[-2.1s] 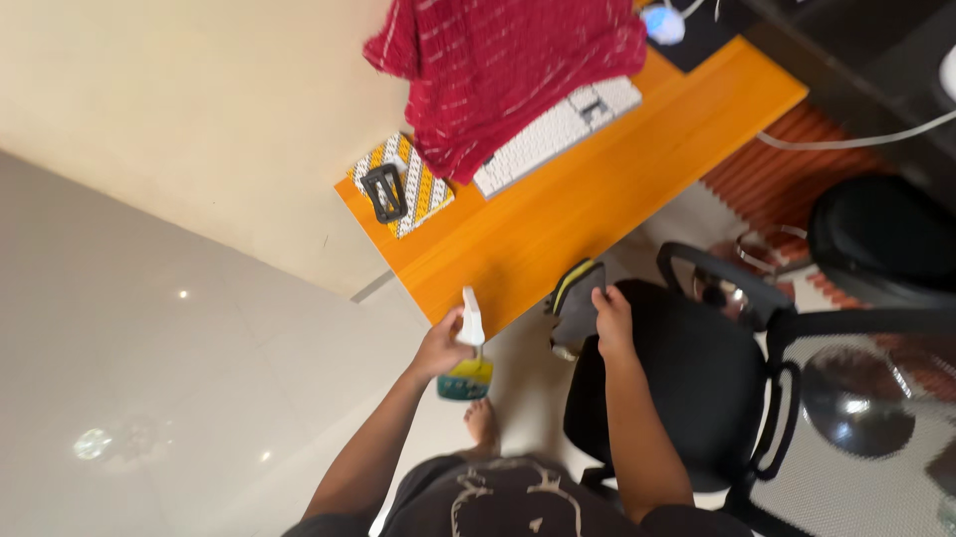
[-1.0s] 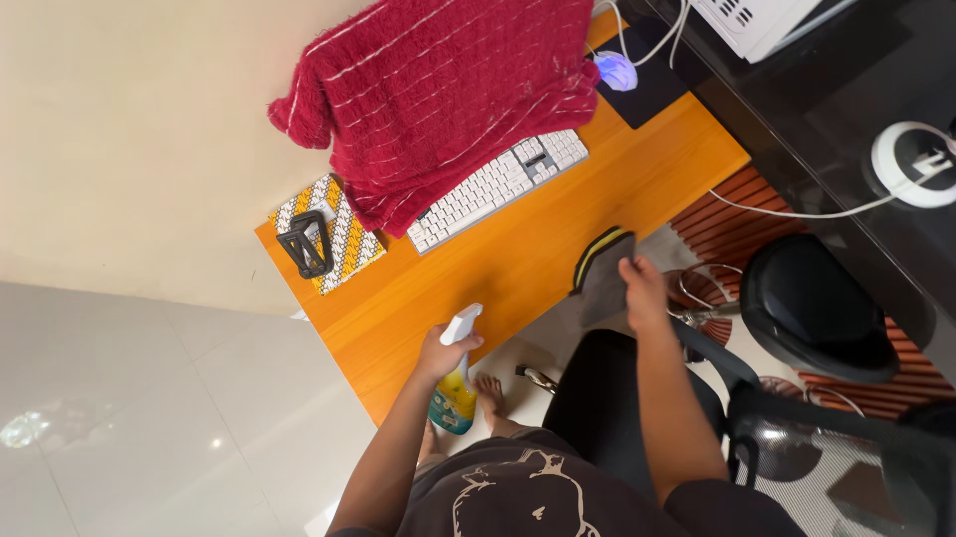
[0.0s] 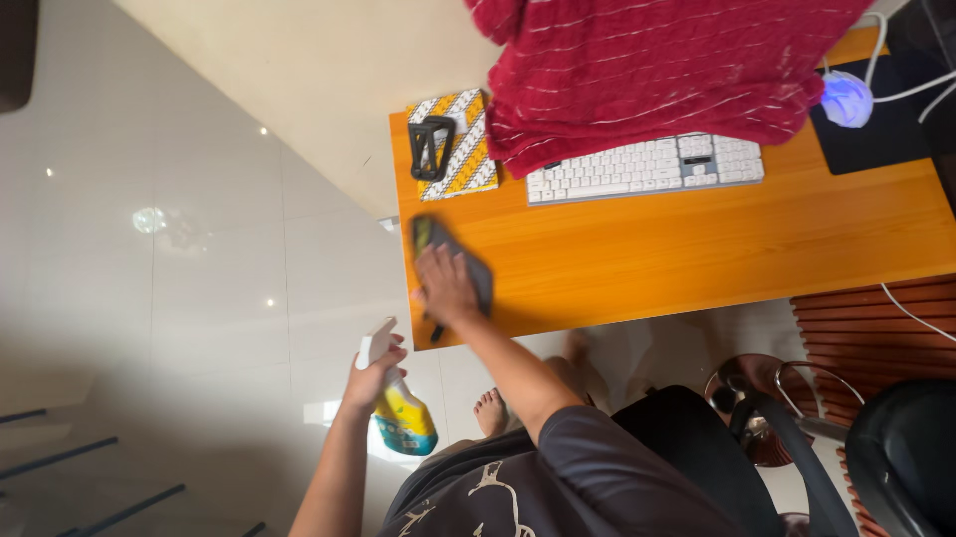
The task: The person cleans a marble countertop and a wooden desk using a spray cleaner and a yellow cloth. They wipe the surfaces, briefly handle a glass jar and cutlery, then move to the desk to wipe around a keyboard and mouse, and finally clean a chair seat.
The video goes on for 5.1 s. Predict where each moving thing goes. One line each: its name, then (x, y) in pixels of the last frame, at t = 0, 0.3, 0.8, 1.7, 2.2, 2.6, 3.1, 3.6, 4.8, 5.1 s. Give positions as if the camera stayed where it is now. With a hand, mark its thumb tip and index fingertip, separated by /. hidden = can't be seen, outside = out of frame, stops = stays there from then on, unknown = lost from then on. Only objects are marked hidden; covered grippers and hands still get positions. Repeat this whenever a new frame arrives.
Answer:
yellow and teal spray bottle: (397, 404) (452, 371) (628, 314) (692, 285) (731, 281) (668, 294) (493, 368) (446, 344) (414, 401) (427, 379)
gray and yellow cloth: (451, 274) (553, 276) (805, 238) (757, 134) (902, 221) (887, 245) (694, 248) (512, 230) (461, 249) (443, 294)
left hand: (400, 352)/(400, 339) (462, 324)/(464, 305) (651, 266)/(650, 255) (705, 242)/(693, 224) (759, 247)/(762, 234) (689, 258)/(688, 244) (500, 315)/(498, 312) (451, 301)/(450, 284) (402, 359)/(398, 336) (422, 332)/(422, 317)
right hand: (417, 292)/(427, 253) (533, 299)/(530, 275) (771, 231)/(804, 206) (729, 109)/(735, 100) (864, 217)/(890, 195) (858, 227)/(887, 215) (655, 240)/(682, 217) (487, 190)/(495, 191) (429, 261)/(440, 225) (429, 321)/(419, 287)

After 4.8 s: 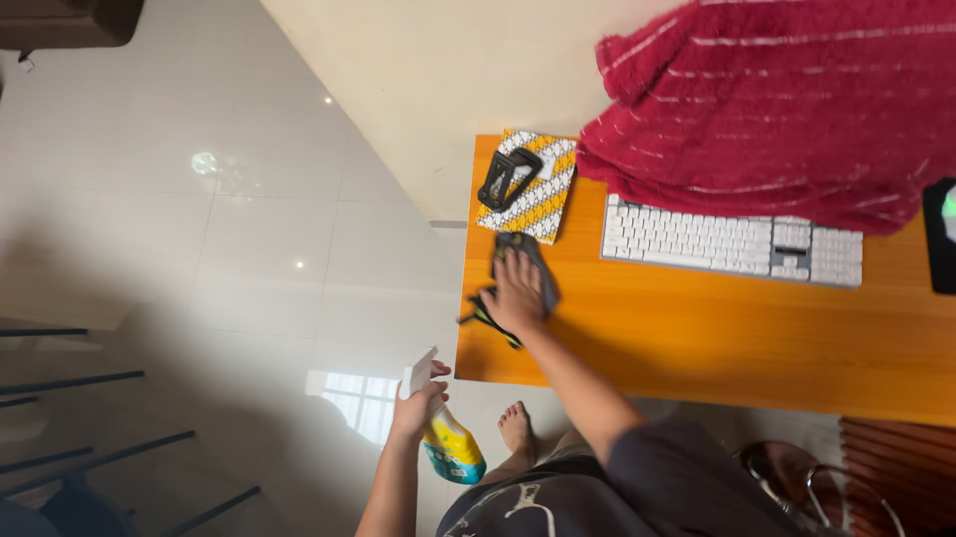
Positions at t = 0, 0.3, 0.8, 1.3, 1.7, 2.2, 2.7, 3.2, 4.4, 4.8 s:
yellow and teal spray bottle: (444, 431) (462, 413) (522, 400) (456, 428) (507, 411) (478, 437) (462, 411) (474, 408) (483, 408) (471, 407)
gray and yellow cloth: (518, 285) (491, 326) (826, 345) (480, 318) (619, 333) (579, 223) (588, 321) (702, 318) (584, 216) (572, 255)
left hand: (440, 386)/(440, 360) (466, 364)/(468, 348) (530, 351)/(532, 334) (457, 377)/(455, 358) (509, 359)/(509, 337) (467, 388)/(466, 368) (456, 364)/(457, 344) (473, 362)/(476, 338) (476, 361)/(474, 343) (459, 361)/(457, 340)
right hand: (484, 290)/(502, 256) (472, 350)/(469, 314) (785, 326)/(824, 312) (452, 343)/(455, 308) (603, 334)/(610, 312) (556, 187)/(585, 176) (565, 323)/(579, 295) (684, 296)/(719, 285) (559, 197)/(580, 182) (542, 252)/(565, 234)

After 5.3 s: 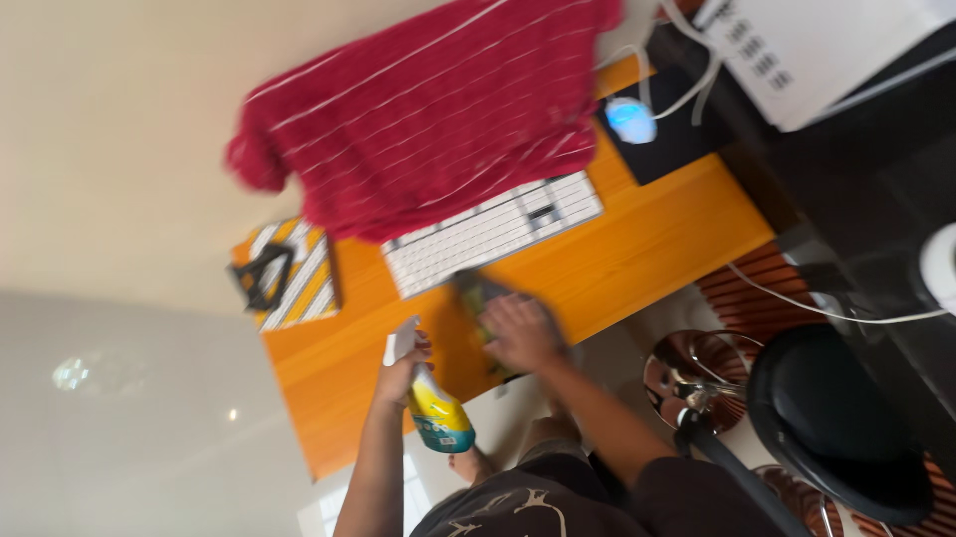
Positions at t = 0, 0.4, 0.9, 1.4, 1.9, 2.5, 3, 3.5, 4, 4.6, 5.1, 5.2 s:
yellow and teal spray bottle: (432, 401) (520, 356) (542, 341) (544, 338) (547, 354) (365, 535) (383, 492) (347, 429) (347, 362) (340, 403) outside outside
gray and yellow cloth: (502, 318) (715, 215) (600, 195) (614, 201) (702, 231) (360, 378) (532, 322) (391, 283) (406, 358) (366, 247) (358, 369) (321, 421)
left hand: (424, 355)/(422, 336) (517, 309)/(513, 294) (530, 301)/(523, 285) (536, 296)/(531, 279) (544, 313)/(539, 294) (337, 492)/(330, 472) (364, 447)/(358, 428) (315, 392)/(303, 377) (303, 328)/(311, 318) (295, 375)/(257, 364) (274, 518)/(237, 499) (276, 517)/(239, 497)
right hand: (488, 346)/(485, 314) (687, 208)/(712, 187) (579, 170)/(567, 165) (599, 195)/(597, 181) (681, 228)/(701, 211) (338, 407)/(334, 372) (513, 339)/(515, 315) (383, 287)/(371, 269) (381, 358)/(377, 349) (359, 252)/(351, 230) (338, 383)/(340, 355) (307, 428)/(300, 410)

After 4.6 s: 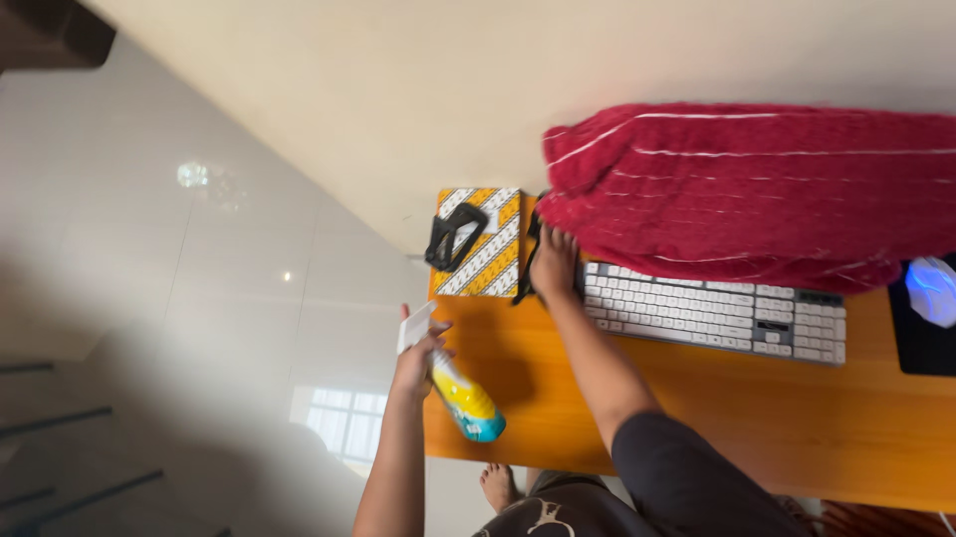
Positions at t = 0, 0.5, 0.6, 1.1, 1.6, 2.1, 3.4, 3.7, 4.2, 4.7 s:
yellow and teal spray bottle: (459, 391) (390, 509) (389, 511) (492, 473) (601, 448) (718, 418) (739, 431) (713, 440) (461, 499) (415, 530)
gray and yellow cloth: (550, 252) (484, 365) (426, 390) (695, 417) (705, 382) (947, 434) (944, 423) (939, 450) (626, 381) (559, 404)
left hand: (436, 343)/(402, 307) (360, 464)/(332, 421) (363, 465)/(335, 420) (488, 421)/(470, 366) (608, 395)/(595, 340) (739, 367)/(729, 322) (765, 382)/(758, 337) (732, 392)/(729, 347) (456, 446)/(455, 424) (401, 473)/(405, 449)
right hand: (541, 253)/(546, 228) (460, 366)/(475, 341) (413, 389)/(413, 368) (671, 430)/(681, 405) (670, 374)/(687, 367) (888, 426)/(922, 408) (917, 420)/(935, 399) (896, 455)/(920, 443) (582, 389)/(601, 364) (530, 430)/(539, 393)

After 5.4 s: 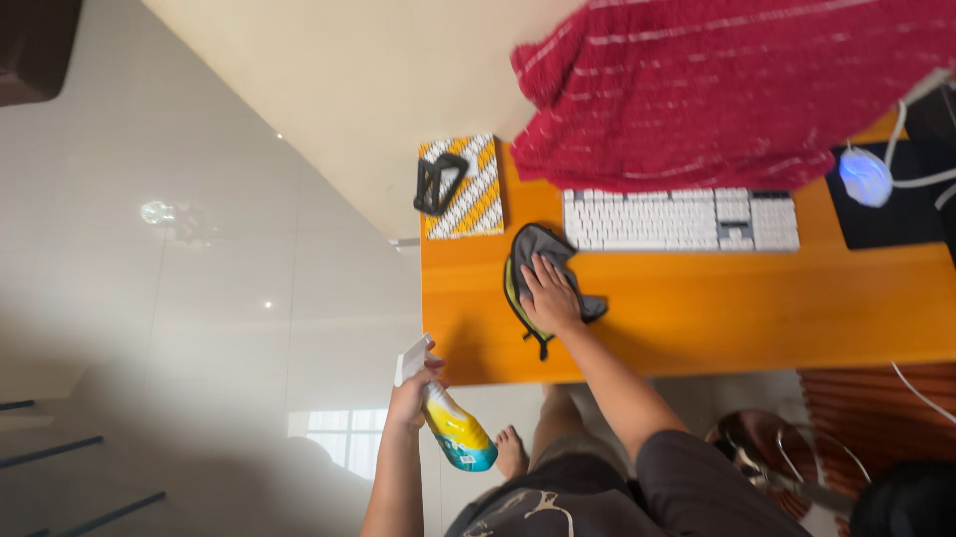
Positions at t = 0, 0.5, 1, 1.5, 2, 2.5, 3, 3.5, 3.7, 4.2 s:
yellow and teal spray bottle: (450, 421) (457, 385) (431, 447) (482, 404) (593, 354) (667, 317) (665, 311) (677, 325) (691, 326) (555, 373)
gray and yellow cloth: (545, 283) (529, 176) (492, 291) (593, 321) (770, 304) (829, 301) (747, 198) (833, 287) (902, 305) (771, 320)
left hand: (434, 373)/(432, 344) (430, 344)/(427, 321) (405, 402)/(400, 373) (472, 354)/(470, 322) (595, 307)/(588, 278) (677, 276)/(672, 250) (662, 264)/(651, 245) (681, 285)/(674, 261) (694, 285)/(688, 259) (544, 332)/(536, 307)
right hand: (526, 294)/(528, 264) (510, 173)/(518, 150) (462, 304)/(473, 275) (583, 351)/(581, 323) (720, 300)/(752, 283) (811, 307)/(818, 288) (742, 168)/(736, 168) (822, 294)/(828, 279) (885, 298)/(897, 282) (728, 316)/(754, 300)

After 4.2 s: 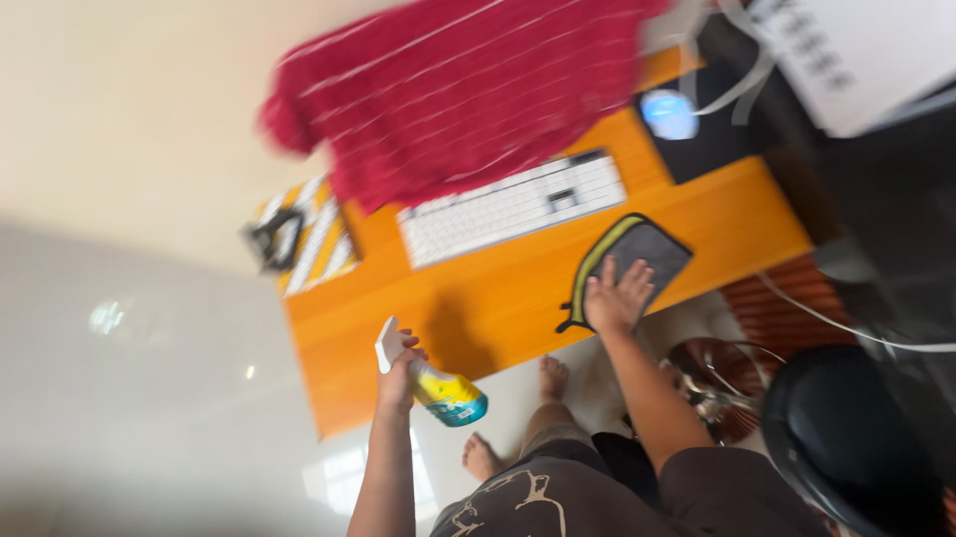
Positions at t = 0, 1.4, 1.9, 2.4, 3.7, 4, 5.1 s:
yellow and teal spray bottle: (438, 388) (351, 450) (345, 425) (318, 535) (530, 317) (576, 311) (573, 319)
gray and yellow cloth: (629, 270) (412, 298) (378, 215) (341, 349) (613, 268) (661, 232) (740, 233)
left hand: (415, 353)/(406, 329) (310, 427)/(302, 405) (302, 411)/(292, 394) (267, 522)/(256, 498) (511, 279)/(504, 256) (560, 268)/(555, 253) (564, 281)/(560, 262)
right hand: (591, 278)/(612, 255) (401, 310)/(396, 288) (363, 215)/(362, 196) (323, 357)/(325, 328) (603, 298)/(604, 267) (637, 232)/(642, 204) (718, 219)/(742, 201)

